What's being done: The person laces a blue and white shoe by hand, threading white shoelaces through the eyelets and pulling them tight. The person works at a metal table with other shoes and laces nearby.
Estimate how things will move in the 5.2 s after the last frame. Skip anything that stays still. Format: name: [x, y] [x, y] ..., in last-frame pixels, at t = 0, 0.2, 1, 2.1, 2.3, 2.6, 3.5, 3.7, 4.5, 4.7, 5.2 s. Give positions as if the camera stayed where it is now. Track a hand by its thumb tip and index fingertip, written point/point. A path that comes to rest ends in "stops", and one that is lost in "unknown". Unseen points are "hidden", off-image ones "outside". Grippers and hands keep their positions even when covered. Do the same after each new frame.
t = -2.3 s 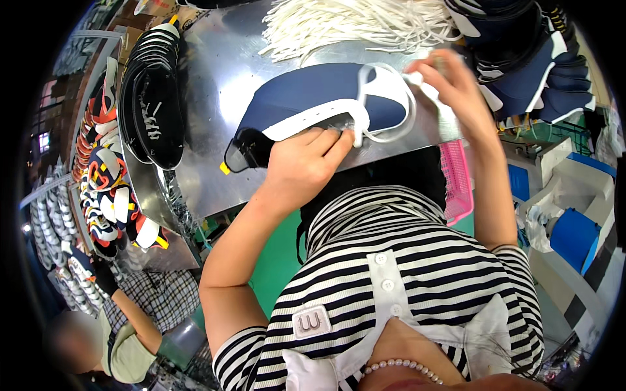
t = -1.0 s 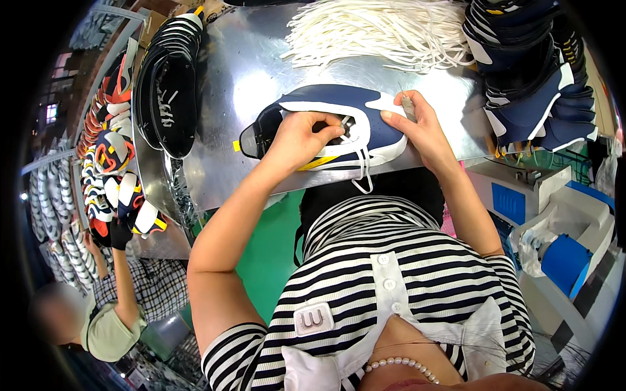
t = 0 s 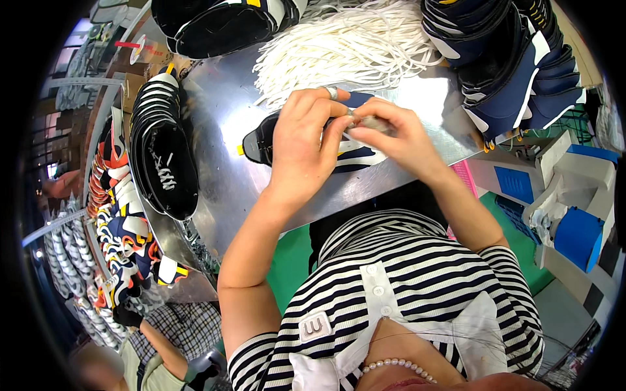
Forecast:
navy and white shoe upper: [318, 137] [325, 131] [324, 149] [321, 153] [322, 160] [326, 154] [319, 153] [318, 151] [327, 162] [328, 166] [347, 176]
white shoelace: [350, 137] [351, 130] [346, 142] [352, 155] [343, 158] [328, 157] [340, 151] [339, 150] [336, 164] [340, 183] [373, 189]
lacing hook tool: [374, 124] [385, 112] [360, 132] [348, 118] [344, 112] [350, 105] [351, 170] [349, 170] [361, 169] [347, 170] [388, 116]
left hand: [338, 117]/[336, 110] [315, 136]/[305, 127] [338, 142]/[331, 137] [341, 149]/[333, 133] [320, 169]/[324, 165] [297, 202]/[293, 190] [330, 175]/[318, 182] [332, 176]/[320, 177] [336, 188]/[330, 182] [336, 196]/[333, 193] [350, 207]/[347, 200]
right hand: [358, 131]/[355, 119] [357, 121]/[355, 110] [351, 142]/[356, 121] [346, 124]/[347, 114] [343, 118]/[347, 110] [347, 111]/[350, 103] [352, 176]/[353, 165] [350, 174]/[353, 162] [354, 178]/[350, 168] [345, 177]/[338, 168] [366, 135]/[359, 124]

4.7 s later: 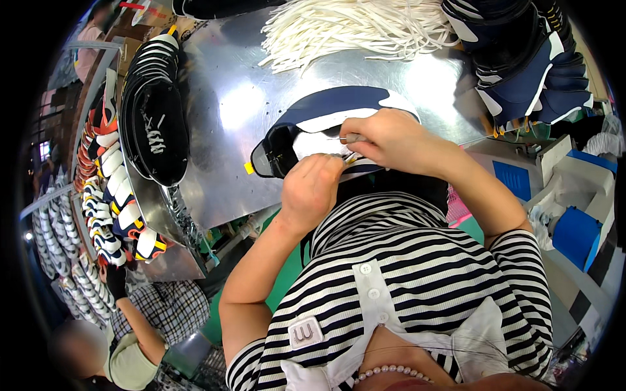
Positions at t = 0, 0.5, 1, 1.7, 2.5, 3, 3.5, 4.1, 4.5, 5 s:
navy and white shoe upper: [335, 132] [354, 145] [347, 137] [350, 136] [351, 141] [350, 143] [346, 144] [348, 143] [348, 138] [346, 126]
white shoelace: [346, 152] [381, 161] [374, 164] [378, 139] [375, 148] [381, 157] [377, 153] [378, 159] [374, 160] [371, 131]
lacing hook tool: [354, 139] [409, 78] [372, 147] [393, 119] [390, 149] [396, 127] [389, 117] [392, 134] [367, 135] [397, 106]
left hand: [340, 166]/[339, 160] [354, 179]/[352, 170] [346, 173]/[348, 168] [362, 158]/[329, 114] [357, 132]/[339, 117] [363, 143]/[344, 127] [355, 130]/[339, 122] [354, 145]/[338, 120] [354, 144]/[343, 121] [340, 126]/[325, 103]
right hand: [351, 146]/[344, 136] [384, 95]/[376, 84] [371, 159]/[363, 154] [387, 122]/[382, 107] [385, 157]/[369, 127] [376, 141]/[367, 123] [376, 123]/[377, 116] [382, 139]/[387, 131] [370, 137]/[373, 131] [390, 107]/[392, 99]

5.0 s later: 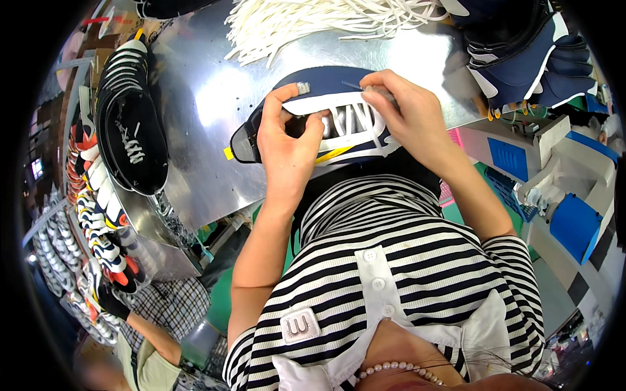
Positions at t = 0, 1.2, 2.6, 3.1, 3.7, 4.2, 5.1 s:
navy and white shoe upper: [321, 115] [312, 82] [308, 97] [310, 94] [309, 104] [305, 119] [309, 122]
white shoelace: [350, 119] [344, 86] [344, 89] [345, 82] [343, 91] [329, 135] [334, 121]
lacing hook tool: [378, 91] [381, 97] [370, 72] [370, 113] [356, 115] [355, 104] [354, 82]
left hand: [315, 116]/[298, 92] [335, 118]/[324, 101] [340, 119]/[326, 103] [341, 113]/[323, 104] [336, 122]/[326, 118] [323, 139]/[324, 134] [312, 123]/[276, 96]
right hand: [369, 92]/[372, 83] [358, 103]/[359, 98] [346, 78]/[352, 67] [371, 118]/[374, 106] [365, 118]/[369, 107] [339, 125]/[335, 111] [333, 98]/[330, 83]

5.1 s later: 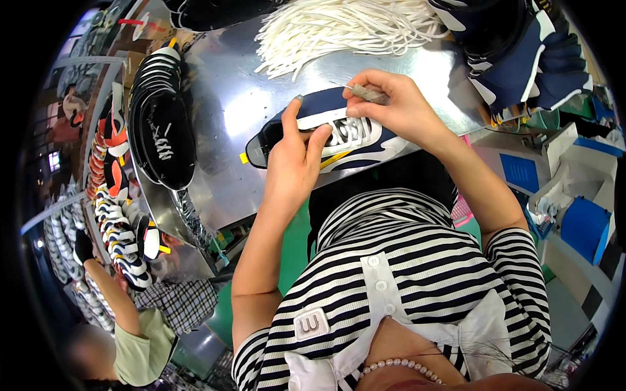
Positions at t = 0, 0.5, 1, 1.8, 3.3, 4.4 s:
navy and white shoe upper: [328, 130] [323, 132] [325, 131] [325, 127] [325, 118] [322, 110]
white shoelace: [350, 129] [359, 140] [357, 139] [348, 139] [353, 107] [350, 108]
lacing hook tool: [367, 94] [363, 113] [357, 118] [358, 103] [375, 133] [365, 133]
left hand: [331, 130]/[299, 107] [340, 126]/[313, 112] [339, 128]/[314, 112] [332, 132]/[305, 102] [329, 146]/[320, 132] [343, 135]/[331, 124]
right hand: [349, 108]/[347, 95] [350, 120]/[345, 104] [359, 125]/[364, 117] [354, 108]/[352, 98] [354, 138]/[357, 136] [365, 135]/[369, 135]

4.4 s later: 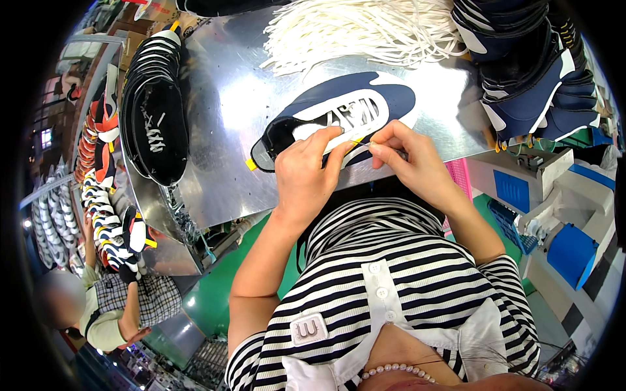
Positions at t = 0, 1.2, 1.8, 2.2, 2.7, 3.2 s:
navy and white shoe upper: [333, 119] [335, 148] [346, 139] [291, 187] [157, 119] [142, 110]
white shoelace: [354, 113] [355, 142] [359, 120] [292, 109] [204, 106] [137, 114]
lacing hook tool: [372, 146] [373, 119] [387, 109] [353, 113] [366, 127] [370, 132]
left hand: [349, 145]/[338, 133] [348, 169]/[327, 155] [319, 172]/[292, 156] [265, 177]/[259, 150] [184, 77]/[169, 86] [217, 61]/[187, 51]
right hand: [372, 148]/[375, 148] [361, 127]/[365, 116] [380, 117]/[381, 112] [345, 122]/[344, 121] [357, 130]/[358, 125] [362, 134]/[361, 128]

